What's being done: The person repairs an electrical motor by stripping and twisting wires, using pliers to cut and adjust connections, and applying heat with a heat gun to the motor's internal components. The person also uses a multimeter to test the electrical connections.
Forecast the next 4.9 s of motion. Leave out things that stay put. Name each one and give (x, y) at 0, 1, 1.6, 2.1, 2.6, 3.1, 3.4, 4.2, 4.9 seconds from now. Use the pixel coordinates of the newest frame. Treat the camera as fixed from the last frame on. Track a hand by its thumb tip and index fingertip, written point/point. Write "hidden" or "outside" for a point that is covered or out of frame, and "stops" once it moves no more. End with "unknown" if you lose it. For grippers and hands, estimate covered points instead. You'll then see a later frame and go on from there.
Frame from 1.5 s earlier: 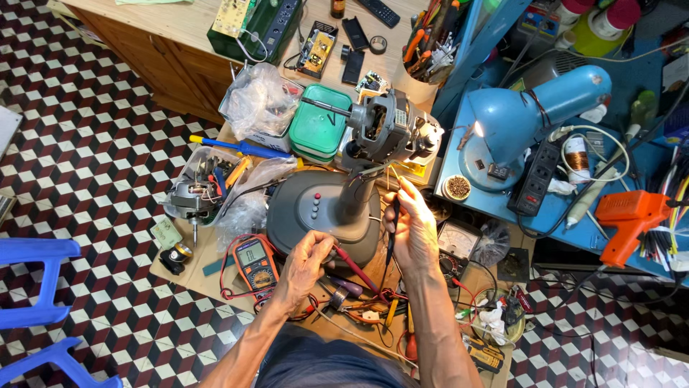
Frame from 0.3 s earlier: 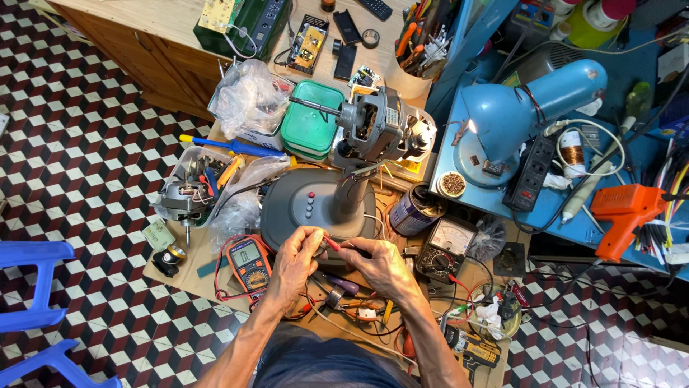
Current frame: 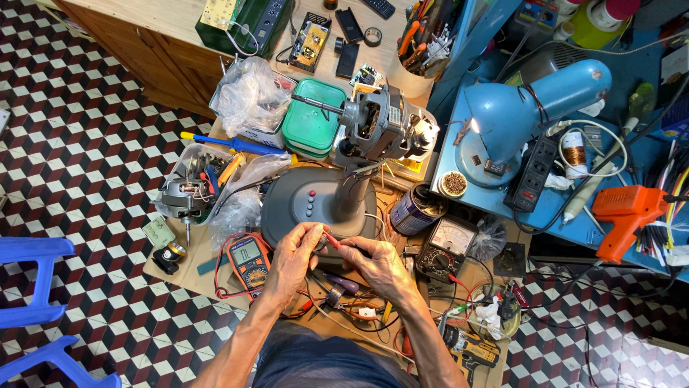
red multimeter probe: (335, 242) (345, 263) (345, 266) (339, 268) (361, 269) (392, 280) (408, 286) stops
black multimeter probe: hidden (391, 249) (385, 235) (382, 240) (397, 260) (408, 276) (414, 283) stops
beige power plug with cord: (318, 239) (316, 244) (316, 245) (316, 245) (332, 255) (327, 251) stops
bunch of thin motor lead wires: (379, 169) (379, 169) (381, 173) (380, 172) (373, 166) (373, 166) (373, 166) (362, 172) (365, 171)
left hand: (317, 228)/(329, 232) (316, 233)/(325, 236) (317, 236)/(326, 239) (317, 236)/(325, 240) (331, 247)/(338, 251) (438, 327)/(431, 319) (469, 382)/(456, 369) (326, 172)/(330, 166) (343, 178)/(348, 180)
right hand: (342, 250)/(336, 245) (398, 200)/(404, 177) (395, 187)/(394, 179) (395, 186)/(393, 175) (360, 242)/(361, 225) (377, 279)/(379, 263) (371, 272)/(372, 262) (369, 209)/(369, 203) (400, 183)/(397, 174)

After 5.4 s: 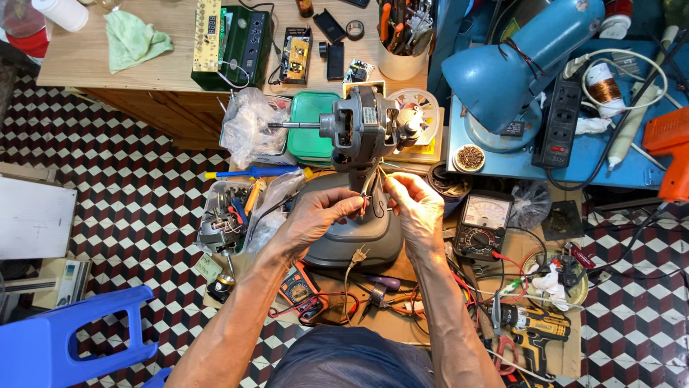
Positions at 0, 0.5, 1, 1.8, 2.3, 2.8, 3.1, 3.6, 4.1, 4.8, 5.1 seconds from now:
bunch of thin motor lead wires: (375, 181) (377, 182) (373, 180) (372, 181) (372, 181) (372, 181) (372, 181) (381, 174) stops
small black heat-shrink sleeve: (328, 127) (328, 127) (328, 127) (328, 127) (312, 117) (374, 261) (404, 241) (411, 186) (403, 173) stops
left hand: (357, 202)/(365, 203) (360, 205)/(369, 203) (344, 203)/(352, 203) (305, 134)/(309, 122) (309, 133)/(308, 131) (348, 265)/(345, 262) (384, 255)/(382, 245) (392, 190)/(393, 172) (383, 171)/(388, 169) stops
right hand: (390, 181)/(387, 176) (393, 182)/(389, 179) (402, 182)/(398, 179) (465, 241)/(457, 239) (476, 288)/(468, 287) (383, 270)/(383, 257) (407, 248)/(405, 239) (412, 187)/(414, 178) (406, 179)/(406, 171) (402, 185)/(402, 175) (400, 184)/(401, 173)

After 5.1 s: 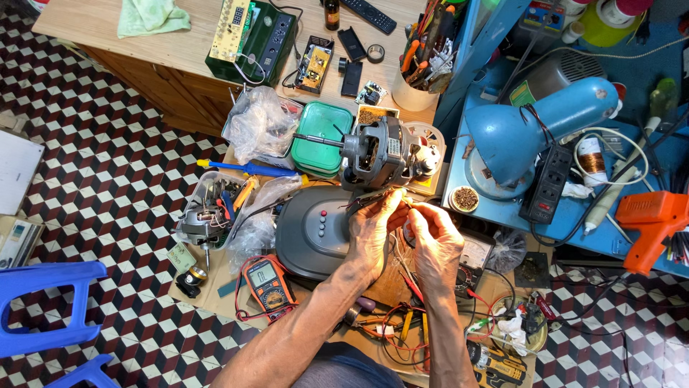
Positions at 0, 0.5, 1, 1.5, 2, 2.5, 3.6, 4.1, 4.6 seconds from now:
left hand: (397, 199)/(401, 199) (398, 200)/(399, 196) (397, 199)/(400, 195) (396, 201)/(399, 194) (395, 198)/(398, 192) (387, 197)/(394, 195) (384, 201)/(384, 201) (390, 201)/(387, 200) (392, 204)/(393, 202)
right hand: (413, 214)/(414, 204) (424, 213)/(427, 205) (420, 211)/(423, 205) (421, 211)/(422, 206) (416, 210)/(417, 206) (409, 206)/(408, 204) (400, 207)/(397, 200) (408, 210)/(401, 209) (402, 210)/(404, 207)

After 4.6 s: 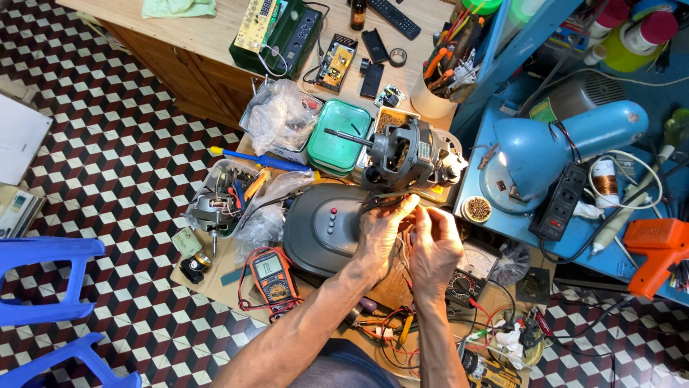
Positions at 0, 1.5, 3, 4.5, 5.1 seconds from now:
left hand: (411, 205)/(410, 204) (385, 216)/(390, 216) (396, 211)/(393, 206) (412, 206)/(404, 211) (409, 210)/(401, 211)
right hand: (421, 212)/(422, 209) (409, 225)/(404, 218) (408, 222)/(409, 220) (407, 214)/(405, 212) (415, 215)/(406, 221)

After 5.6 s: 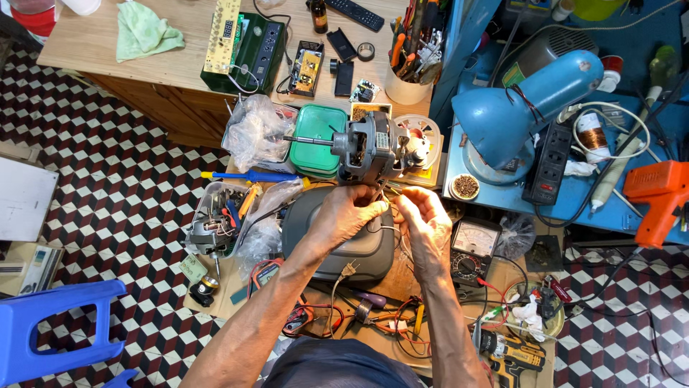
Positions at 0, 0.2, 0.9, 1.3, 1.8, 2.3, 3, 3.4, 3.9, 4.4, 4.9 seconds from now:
bunch of thin motor lead wires: (384, 193) (386, 193) (382, 195) (384, 197) (386, 194) (381, 195) (400, 204) (379, 207) (386, 200) stops
left hand: (385, 204)/(381, 203) (384, 204)/(382, 203) (383, 204)/(384, 202) (383, 207)/(383, 203) (383, 205)/(384, 202) (376, 205)/(379, 204) (382, 218)/(385, 213) (367, 220)/(373, 215) (385, 212)/(388, 209) stops
right hand: (400, 200)/(403, 191) (402, 195)/(399, 193) (402, 195)/(395, 194) (395, 197)/(396, 192) (400, 207)/(406, 195) (390, 203)/(398, 190) (422, 223)/(421, 215) (401, 215)/(396, 213) (398, 207)/(395, 201) (395, 211)/(393, 203) (399, 214)/(394, 205)

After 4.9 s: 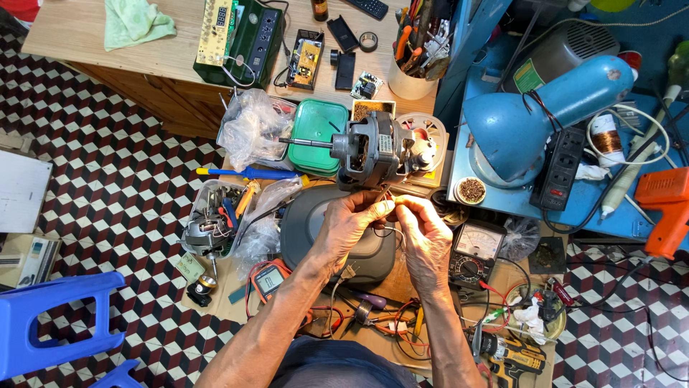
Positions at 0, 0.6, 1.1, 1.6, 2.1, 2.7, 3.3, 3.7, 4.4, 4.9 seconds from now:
right hand: (401, 209)/(397, 200) (400, 204)/(393, 208) (400, 204)/(394, 205) (394, 221)/(400, 206) (395, 213)/(397, 206) (404, 206)/(398, 205) (389, 218)/(404, 196) (394, 222)/(401, 201) (394, 229)/(402, 214) (394, 225)/(398, 214)

